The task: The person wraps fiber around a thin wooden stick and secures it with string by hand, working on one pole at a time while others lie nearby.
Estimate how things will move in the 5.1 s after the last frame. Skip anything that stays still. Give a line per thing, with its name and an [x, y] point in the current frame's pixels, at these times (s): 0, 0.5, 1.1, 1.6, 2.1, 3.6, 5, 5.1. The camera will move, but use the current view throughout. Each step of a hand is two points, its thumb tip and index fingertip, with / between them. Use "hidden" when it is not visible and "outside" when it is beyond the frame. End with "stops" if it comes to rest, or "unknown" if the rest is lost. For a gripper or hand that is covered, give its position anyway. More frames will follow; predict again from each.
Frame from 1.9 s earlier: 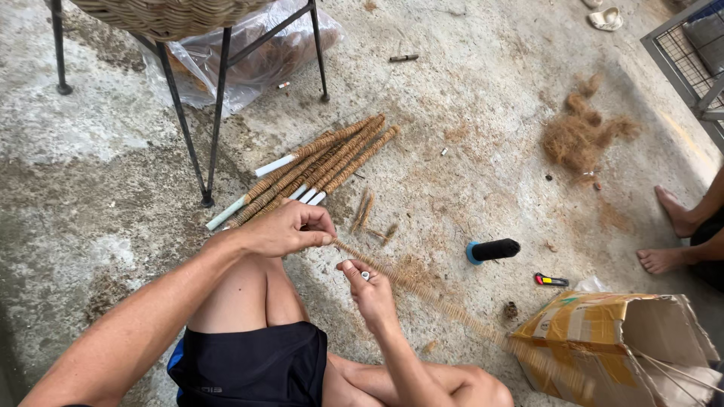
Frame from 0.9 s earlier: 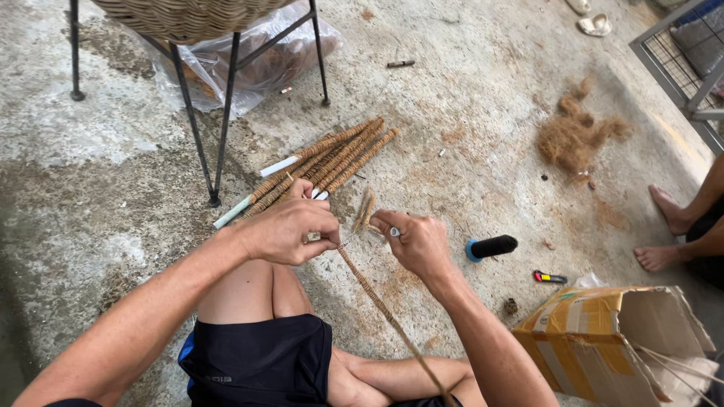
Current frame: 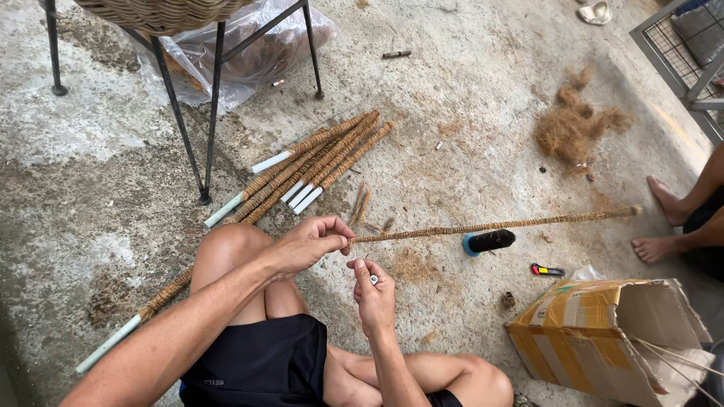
thin fiber-wrapped wooden stick: [466, 228] [480, 233] [433, 254] [380, 287] [472, 228] [472, 239] [370, 316] [364, 316]
small black thread spool with white core: [373, 280] [383, 288] [366, 316] [403, 244] [372, 260] [362, 262] [370, 254] [359, 257]
left hand: [345, 242]/[352, 240] [360, 254]/[362, 250] [360, 254]/[362, 251] [347, 259]/[341, 260] [339, 232]/[342, 229] [333, 239]/[334, 234] [332, 263]/[325, 260] [323, 261]/[320, 257]
right hand: [359, 263]/[348, 264] [369, 272]/[357, 273] [356, 290]/[358, 282] [388, 237]/[381, 231] [354, 245]/[342, 246] [348, 245]/[341, 245] [344, 256]/[343, 260] [335, 256]/[332, 259]

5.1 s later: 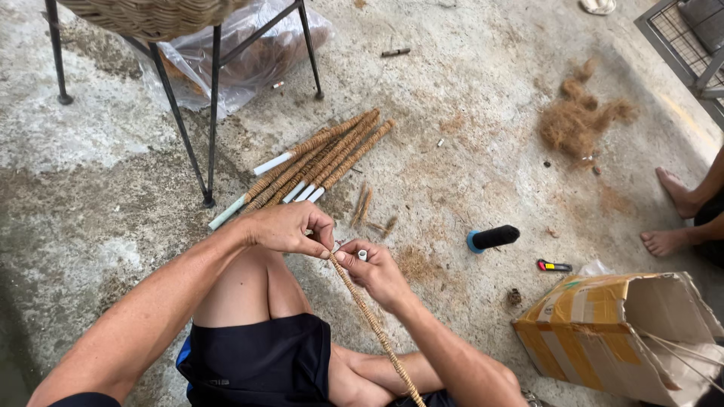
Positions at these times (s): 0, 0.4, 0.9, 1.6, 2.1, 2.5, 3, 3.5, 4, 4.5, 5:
thin fiber-wrapped wooden stick: [368, 314] [443, 249] [448, 198] [463, 232] [450, 241] [449, 246] [447, 243] [445, 245] [459, 239] [473, 239] [480, 239]
small black thread spool with white core: [362, 256] [369, 250] [402, 270] [432, 291] [426, 293] [426, 293] [422, 292] [422, 293] [426, 291] [431, 288] [431, 287]
small tuft of coconut fiber: [365, 207] [365, 207] [365, 207] [365, 207] [361, 197] [373, 190] [377, 196] [370, 215] [378, 234] [388, 256] [402, 269]
left hand: [326, 259]/[324, 255] [338, 237]/[341, 235] [370, 253]/[369, 250] [367, 213]/[366, 212] [362, 205]/[354, 204] [368, 196]/[366, 198] [375, 197]/[376, 190] [373, 214]/[371, 207] [381, 232]/[381, 227] [397, 252]/[394, 253] [405, 270]/[399, 271]
right hand: [338, 255]/[336, 257] [350, 242]/[347, 238] [383, 256]/[380, 251] [413, 277]/[412, 276] [406, 279]/[404, 279] [408, 279]/[406, 279] [405, 278]/[403, 277] [404, 279]/[401, 279] [408, 277]/[406, 276] [415, 273]/[412, 271] [416, 271]/[414, 268]

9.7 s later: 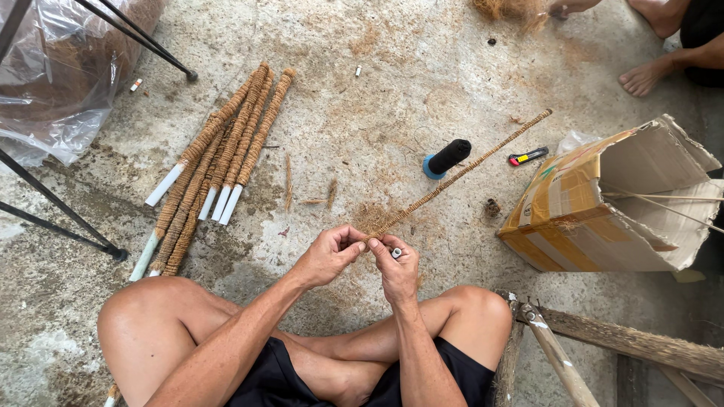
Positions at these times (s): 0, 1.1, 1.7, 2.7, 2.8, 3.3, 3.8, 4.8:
thin fiber-wrapped wooden stick: [441, 188] [460, 187] [462, 186] [461, 183] [461, 182] [460, 180] [463, 181] [465, 194]
left hand: [364, 246]/[369, 243] [365, 256]/[354, 247] [360, 252]/[358, 247] [355, 255]/[352, 252] [355, 254]/[351, 252] [359, 260]/[353, 251] [356, 258]/[355, 248] [370, 253]/[377, 232]

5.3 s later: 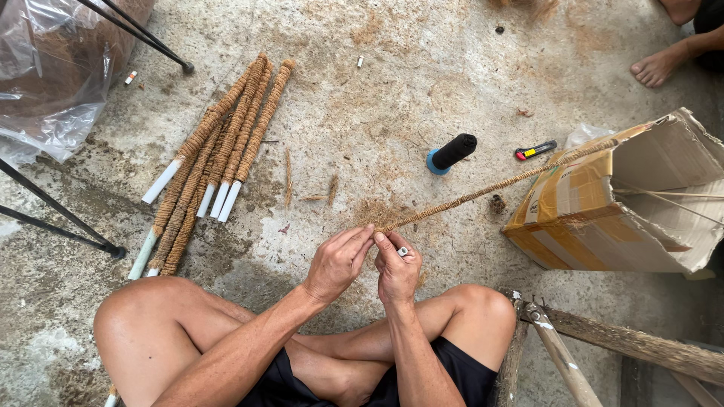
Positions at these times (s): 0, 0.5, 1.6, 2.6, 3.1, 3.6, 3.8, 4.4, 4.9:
thin fiber-wrapped wooden stick: [476, 193] [465, 179] [476, 157] [464, 147] [451, 175] [427, 255] [432, 289] [424, 313] [424, 311]
small black thread spool with white core: [402, 251] [402, 251] [406, 260] [410, 275] [395, 315] [375, 342] [389, 312] [372, 259] [374, 261]
left hand: [369, 243]/[371, 227] [369, 239]/[370, 228] [372, 246]/[376, 247] [365, 240]/[370, 250] [361, 253]/[362, 266] [348, 278]/[342, 275] [345, 299]/[342, 291] [338, 307]/[345, 291] [329, 307]/[339, 289]
right hand: [381, 237]/[381, 232] [381, 238]/[381, 230] [379, 245]/[380, 238] [393, 263]/[397, 283] [371, 293]/[390, 314] [363, 310]/[375, 327] [369, 296]/[388, 303] [362, 277]/[366, 257] [362, 275]/[362, 263]

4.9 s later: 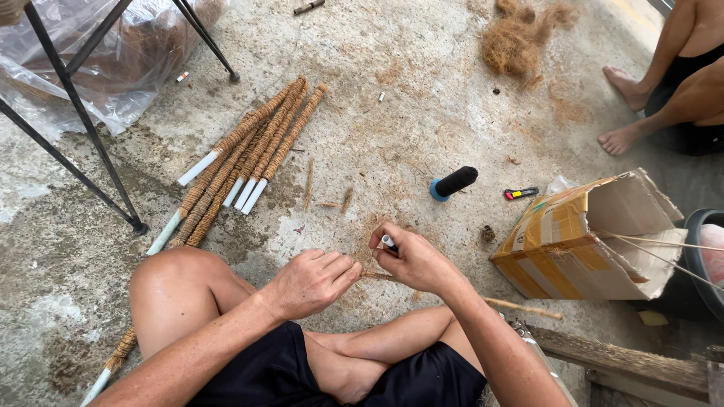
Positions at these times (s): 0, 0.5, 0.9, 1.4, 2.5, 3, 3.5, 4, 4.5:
thin fiber-wrapped wooden stick: [430, 288] [376, 316] [394, 169] [449, 168] [401, 255] [383, 267] [348, 293] [383, 204] [353, 229]
small black thread spool with white core: [388, 244] [346, 261] [369, 242] [383, 263] [376, 281] [380, 235] [335, 229] [333, 246] [340, 254]
left hand: [345, 282]/[356, 266] [292, 264]/[298, 264] [324, 229]/[333, 230] [346, 242]/[347, 231] [339, 267]/[342, 253] [321, 256]/[334, 244] [282, 241]/[290, 240] [303, 229]/[307, 230] [304, 244]/[305, 236]
right hand: [377, 255]/[377, 246] [330, 270]/[329, 269] [348, 240]/[341, 231] [356, 245]/[355, 236] [363, 269]/[382, 276] [351, 245]/[377, 245] [306, 241]/[331, 246] [309, 239]/[323, 252] [322, 251]/[338, 256]

